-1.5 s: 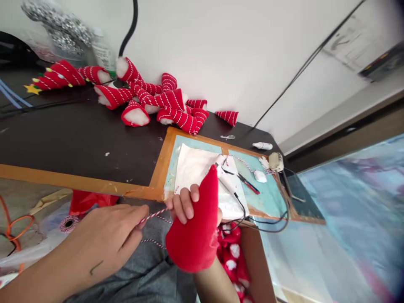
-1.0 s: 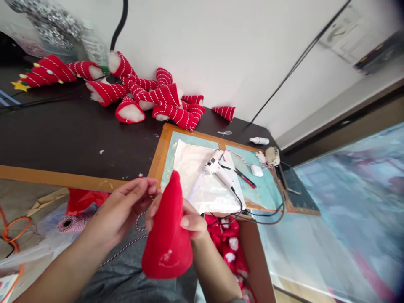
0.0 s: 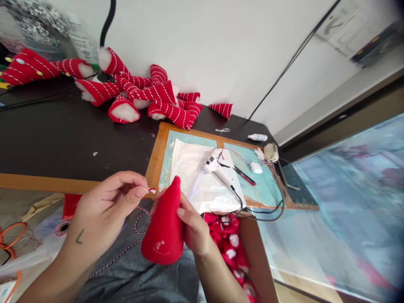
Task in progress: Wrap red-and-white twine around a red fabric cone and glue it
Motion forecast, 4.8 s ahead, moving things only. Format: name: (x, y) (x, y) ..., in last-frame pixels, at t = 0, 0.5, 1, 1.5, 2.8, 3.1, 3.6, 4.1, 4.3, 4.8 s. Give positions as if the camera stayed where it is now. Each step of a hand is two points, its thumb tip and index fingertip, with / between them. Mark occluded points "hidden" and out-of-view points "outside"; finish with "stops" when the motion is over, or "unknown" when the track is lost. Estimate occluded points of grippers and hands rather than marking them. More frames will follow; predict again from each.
red fabric cone: (165, 227) (161, 229) (162, 232) (161, 236) (166, 253) (169, 260) (171, 259) (171, 258) (172, 257) (169, 239)
red-and-white twine: (140, 221) (140, 234) (140, 237) (137, 240) (147, 229) (146, 230) (147, 231) (147, 230) (149, 230) (158, 205)
left hand: (146, 184)/(142, 188) (164, 183)/(159, 187) (168, 186)/(162, 189) (169, 183)/(164, 188) (164, 201)/(169, 190) (164, 199)/(170, 192) (162, 201)/(168, 190) (161, 206)/(169, 198) (162, 211)/(172, 201) (163, 213)/(173, 192)
right hand: (176, 208)/(160, 201) (168, 210)/(157, 202) (165, 215)/(155, 208) (164, 216)/(152, 213) (173, 208)/(166, 189) (171, 212)/(160, 193) (172, 213)/(159, 192) (169, 215)/(157, 191) (170, 213)/(159, 188) (169, 220)/(162, 213)

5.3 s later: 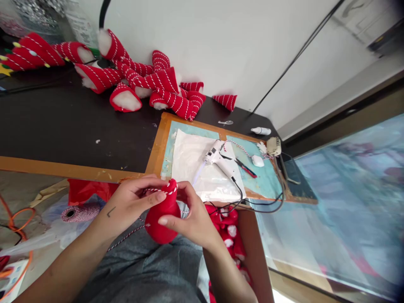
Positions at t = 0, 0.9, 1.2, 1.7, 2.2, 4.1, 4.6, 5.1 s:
red fabric cone: (163, 215) (174, 237) (173, 226) (175, 236) (172, 220) (164, 199) (167, 204) (170, 202)
red-and-white twine: (160, 192) (167, 200) (166, 194) (167, 199) (164, 192) (159, 184) (160, 186) (154, 186)
left hand: (169, 191)/(171, 187) (167, 201)/(182, 195) (167, 199)/(177, 188) (166, 204)/(179, 191) (169, 191)/(172, 183) (159, 185)/(170, 179) (158, 189)/(171, 180) (160, 195)/(169, 188)
right hand: (157, 220)/(167, 192) (180, 209)/(157, 210) (180, 201)/(164, 200) (181, 203)/(161, 207) (169, 211)/(164, 199) (167, 212)/(167, 191) (184, 193)/(168, 191) unknown

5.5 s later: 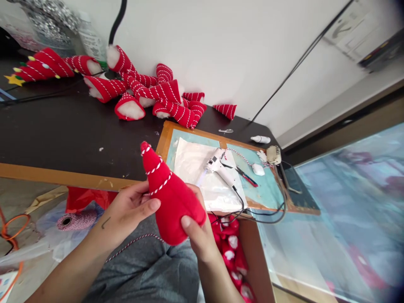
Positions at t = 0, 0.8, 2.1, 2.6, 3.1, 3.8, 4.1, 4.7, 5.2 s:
red fabric cone: (170, 198) (169, 192) (172, 185) (160, 190) (166, 195) (169, 186) (163, 183) (162, 179) (166, 179)
red-and-white twine: (156, 191) (160, 194) (155, 188) (153, 189) (159, 193) (160, 191) (161, 189) (162, 188) (166, 191)
left hand: (162, 199)/(169, 190) (158, 194)/(166, 191) (143, 184)/(141, 193) (146, 186)/(159, 180) (155, 194)/(163, 185) (157, 194)/(164, 186) (158, 192)/(163, 186) (163, 192)/(167, 186) (163, 191)/(168, 182)
right hand: (178, 220)/(178, 190) (184, 209)/(189, 189) (192, 196)/(187, 188) (190, 201)/(191, 180) (183, 196)/(168, 186) (181, 200)/(175, 183) (186, 207)/(191, 175) (186, 194)/(185, 172) (190, 186)/(177, 178)

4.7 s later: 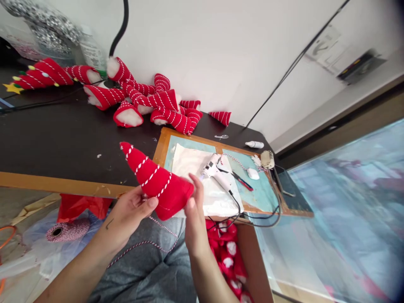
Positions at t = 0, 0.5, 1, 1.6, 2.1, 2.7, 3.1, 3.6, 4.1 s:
red fabric cone: (160, 184) (164, 185) (165, 184) (166, 179) (169, 178) (178, 176) (170, 174) (179, 182) (181, 185)
red-and-white twine: (160, 194) (164, 196) (164, 199) (160, 196) (164, 196) (166, 202) (163, 199) stops
left hand: (161, 197)/(165, 191) (161, 197)/(166, 188) (161, 198)/(162, 191) (164, 196)/(154, 183) (164, 195)/(157, 188) (163, 195)/(161, 190) (160, 192)/(155, 196) (154, 191)/(152, 196) (152, 193)/(149, 198)
right hand: (183, 199)/(182, 178) (187, 191)/(175, 183) (184, 188)/(177, 180) (168, 204)/(175, 178) (193, 187)/(180, 182) (193, 185)/(179, 183) (192, 190)/(178, 182) (186, 194)/(175, 185) (189, 202)/(173, 188)

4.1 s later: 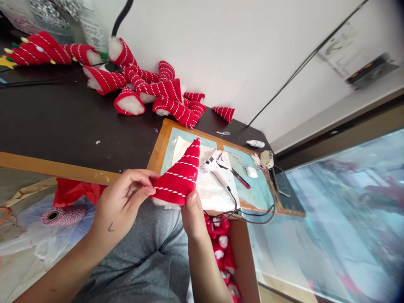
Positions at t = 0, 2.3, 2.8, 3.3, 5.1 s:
red fabric cone: (181, 178) (180, 194) (166, 179) stops
red-and-white twine: (161, 189) (155, 188) (153, 186) (153, 191) (148, 194)
red-and-black thread snips: (241, 178) (241, 178) (239, 177) (251, 174) hidden
left hand: (152, 183)/(149, 187) (157, 174)/(136, 184) (151, 179)/(137, 178) (153, 184)/(145, 181) (145, 190)/(148, 192)
right hand: (189, 194)/(173, 180) (201, 200)/(201, 167) (240, 181)/(240, 175) (248, 179)/(249, 175) unknown

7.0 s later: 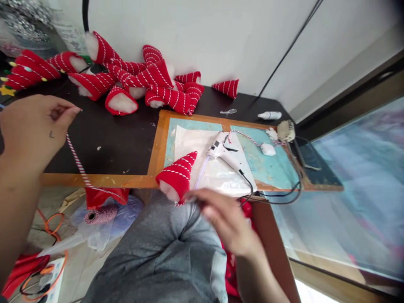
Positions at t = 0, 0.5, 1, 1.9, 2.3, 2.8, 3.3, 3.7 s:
red fabric cone: (177, 176) (177, 176) (177, 176) (170, 166) (164, 156) (172, 189) (154, 190) (149, 186)
red-and-black thread snips: (199, 203) (253, 152) (257, 155) stops
right hand: (204, 204)/(186, 196) (253, 154)/(254, 150) (179, 216)/(177, 199) (174, 179)/(175, 179) (158, 148)/(169, 146) (159, 137)/(178, 139) (162, 155)/(181, 151) (164, 154)/(181, 150)

